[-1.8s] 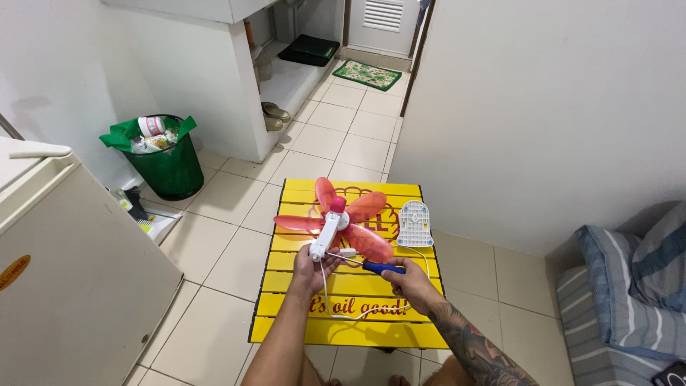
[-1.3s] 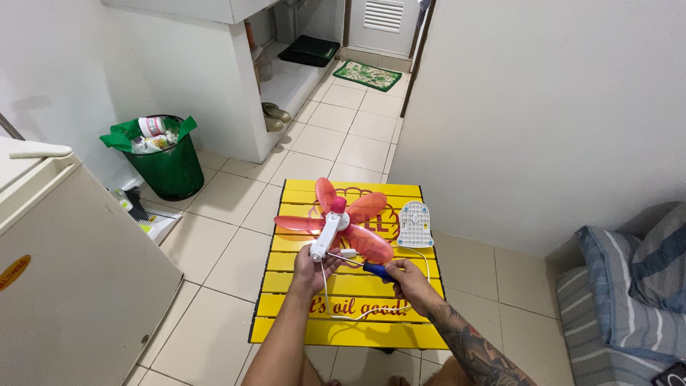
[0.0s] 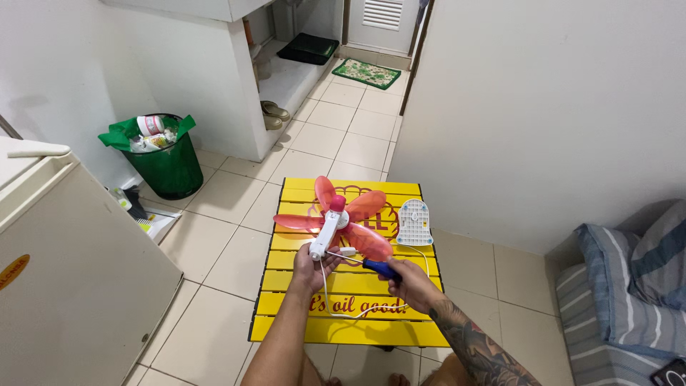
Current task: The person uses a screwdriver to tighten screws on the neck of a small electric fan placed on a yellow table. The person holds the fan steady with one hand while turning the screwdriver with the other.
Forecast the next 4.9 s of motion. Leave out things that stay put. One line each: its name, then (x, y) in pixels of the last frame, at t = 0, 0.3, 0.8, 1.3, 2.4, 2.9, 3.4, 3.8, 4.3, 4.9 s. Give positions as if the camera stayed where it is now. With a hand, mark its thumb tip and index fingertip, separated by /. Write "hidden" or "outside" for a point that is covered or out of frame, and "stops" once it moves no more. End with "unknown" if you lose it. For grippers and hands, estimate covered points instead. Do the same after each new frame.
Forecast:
right hand: (391, 260)/(386, 267) (390, 264)/(386, 269) (394, 259)/(387, 271) (384, 269)/(387, 266) (385, 272)/(388, 263) (384, 268)/(385, 264) (392, 256)/(388, 268) (386, 271)/(390, 261) stops

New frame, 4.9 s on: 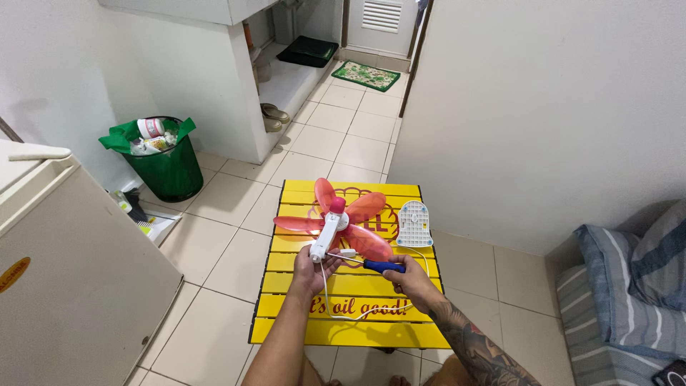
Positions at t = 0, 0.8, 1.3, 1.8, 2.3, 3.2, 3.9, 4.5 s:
left hand: (312, 246)/(330, 244) (313, 246)/(332, 244) (312, 246)/(331, 245) (312, 244)/(329, 244) (317, 245)/(334, 243) (319, 242)/(317, 247) stops
right hand: (385, 271)/(388, 263) (385, 262)/(388, 259) (385, 269)/(386, 263) (391, 267)/(390, 263) (397, 261)/(394, 261) (395, 258)/(393, 261) (391, 261)/(393, 265) (386, 273)/(390, 257)

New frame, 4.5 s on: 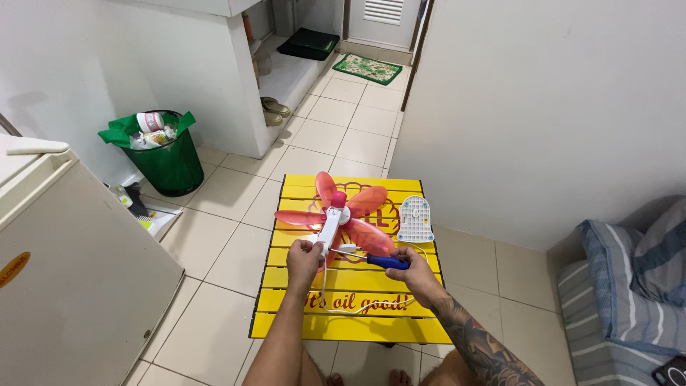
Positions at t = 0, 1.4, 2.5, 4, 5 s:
right hand: (386, 271)/(389, 255) (397, 250)/(393, 261) (394, 263)/(399, 261) (395, 262)/(393, 263) (389, 258)/(387, 261)

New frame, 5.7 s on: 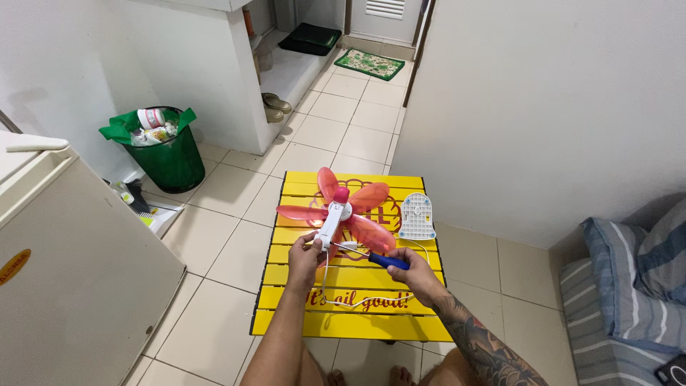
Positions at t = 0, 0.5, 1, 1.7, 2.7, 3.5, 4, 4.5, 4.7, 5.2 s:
small white fan with pink blades: (340, 211) (340, 211) (341, 212) (337, 217) (334, 169) (334, 171) (339, 170) (342, 173) (336, 170) (343, 173)
blue-handled screwdriver: (374, 257) (375, 258) (372, 256) (364, 258) stops
left hand: (319, 240)/(319, 233) (322, 239)/(322, 233) (319, 233)/(316, 239) (322, 234)/(321, 252) (304, 224)/(320, 230) (306, 224)/(320, 232) (311, 226)/(323, 235) stops
right hand: (390, 269)/(389, 259) (399, 256)/(392, 260) (388, 263)/(385, 254) (379, 266)/(380, 252) (382, 265)/(385, 249) (373, 271)/(368, 255) (372, 254)/(383, 242) (373, 255)/(385, 244) (369, 264)/(379, 245) (369, 266)/(380, 242)

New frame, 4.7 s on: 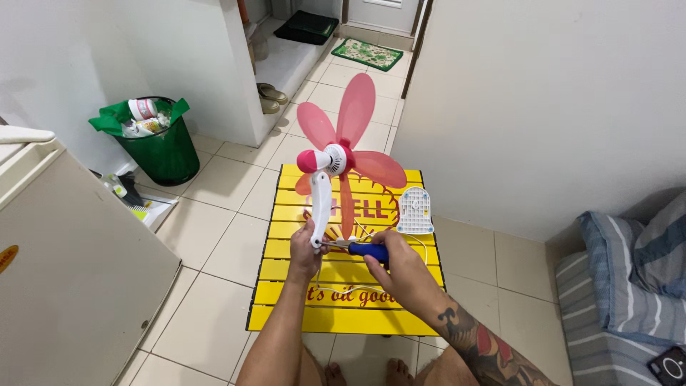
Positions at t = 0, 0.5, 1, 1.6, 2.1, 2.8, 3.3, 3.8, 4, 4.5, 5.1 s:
right hand: (367, 258)/(377, 239) (367, 260)/(378, 235) (373, 252)/(387, 228) (372, 253)/(385, 228) (371, 256)/(384, 229) (380, 247)/(396, 234) (375, 256)/(392, 232) (378, 253)/(392, 237) (374, 257)/(383, 232) stops

